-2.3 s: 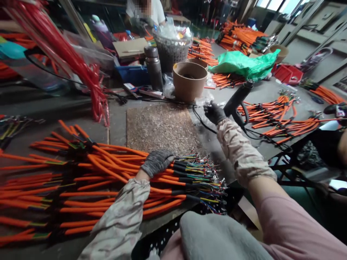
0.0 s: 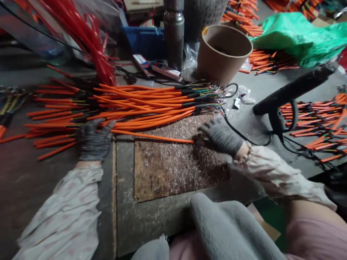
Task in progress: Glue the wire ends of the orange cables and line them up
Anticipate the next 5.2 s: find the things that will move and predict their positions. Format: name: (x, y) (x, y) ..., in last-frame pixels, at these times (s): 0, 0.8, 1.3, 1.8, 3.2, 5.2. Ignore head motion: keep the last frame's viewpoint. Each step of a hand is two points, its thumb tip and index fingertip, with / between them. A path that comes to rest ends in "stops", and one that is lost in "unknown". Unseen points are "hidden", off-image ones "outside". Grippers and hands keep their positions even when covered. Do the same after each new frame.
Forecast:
orange cable with black sleeves: (122, 132) (126, 207) (128, 203) stops
orange cable with black sleeves: hidden hidden hidden hidden (115, 187) (125, 189)
left hand: (112, 131)/(112, 121) (115, 194)/(113, 198) (109, 169)/(111, 163) (135, 129)/(135, 123) (83, 195)/(91, 178) (52, 196)/(79, 165)
right hand: (199, 133)/(198, 124) (206, 167)/(204, 166) (205, 152)/(200, 145) (199, 112)/(195, 109) (215, 165)/(210, 164) (214, 165)/(209, 159)

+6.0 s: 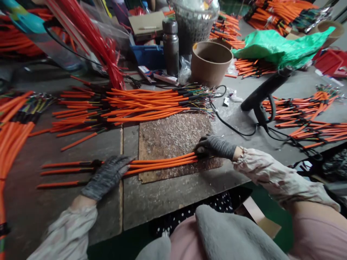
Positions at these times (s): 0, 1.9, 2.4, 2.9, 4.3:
orange cable with black sleeves: hidden (129, 125) (117, 121) hidden hidden
left hand: (127, 164)/(133, 159) (103, 129)/(116, 130) (107, 114)/(119, 120) (115, 110)/(132, 110) unknown
right hand: (196, 145)/(195, 146) (195, 138)/(193, 138) (194, 109)/(187, 105) (188, 109)/(185, 107) (193, 136)/(192, 137)

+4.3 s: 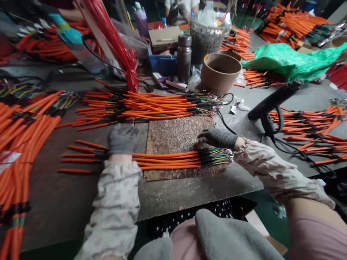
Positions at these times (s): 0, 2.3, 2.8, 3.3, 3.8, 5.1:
orange cable with black sleeves: hidden (139, 117) (122, 134) (121, 139) (141, 144) hidden
right hand: (199, 141)/(198, 142) (194, 113)/(191, 110) (203, 138)/(198, 136) (203, 140)/(200, 141) (195, 118)/(192, 117) (193, 113)/(192, 110)

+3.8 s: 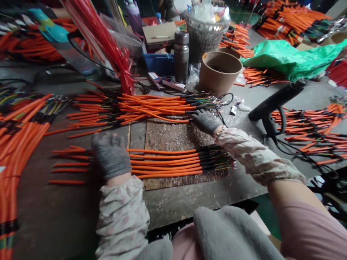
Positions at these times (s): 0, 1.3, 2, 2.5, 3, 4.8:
orange cable with black sleeves: hidden hidden (145, 131) (122, 147) (137, 146) hidden
right hand: (195, 121)/(191, 119) (193, 115)/(191, 112) (198, 143)/(194, 143) (203, 144)/(201, 144) (200, 111)/(199, 109) (195, 109)/(193, 104)

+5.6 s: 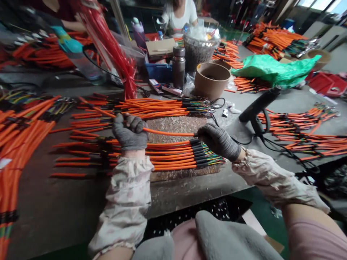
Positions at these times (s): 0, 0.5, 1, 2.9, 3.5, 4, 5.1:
orange cable with black sleeves: (142, 129) (122, 134) (136, 138) hidden hidden hidden hidden
orange cable with black sleeves: hidden hidden hidden hidden (141, 119) (141, 123) (122, 138)
left hand: (120, 114)/(126, 114) (84, 124)/(94, 122) (112, 134)/(108, 129) (112, 131)/(109, 122) (134, 123)/(141, 123) unknown
right hand: (200, 136)/(198, 136) (193, 136)/(191, 136) (189, 114)/(188, 112) (188, 112)/(186, 108) (188, 119)/(188, 118) (188, 131)/(188, 132) (194, 140)/(192, 139)

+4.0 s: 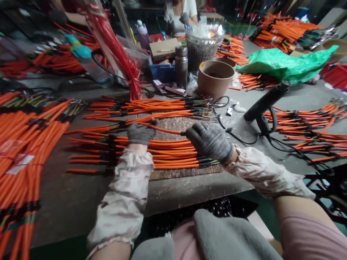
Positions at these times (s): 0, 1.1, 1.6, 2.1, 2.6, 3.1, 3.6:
orange cable with black sleeves: (144, 124) (128, 139) (141, 139) hidden hidden hidden hidden
orange cable with black sleeves: hidden hidden hidden (152, 117) (119, 127) (135, 139) (142, 139)
right hand: (189, 131)/(189, 132) (196, 140)/(195, 139) (196, 110)/(194, 110) (197, 132)/(195, 131) (198, 136)/(196, 136) (195, 138)/(193, 138) (193, 111)/(191, 111)

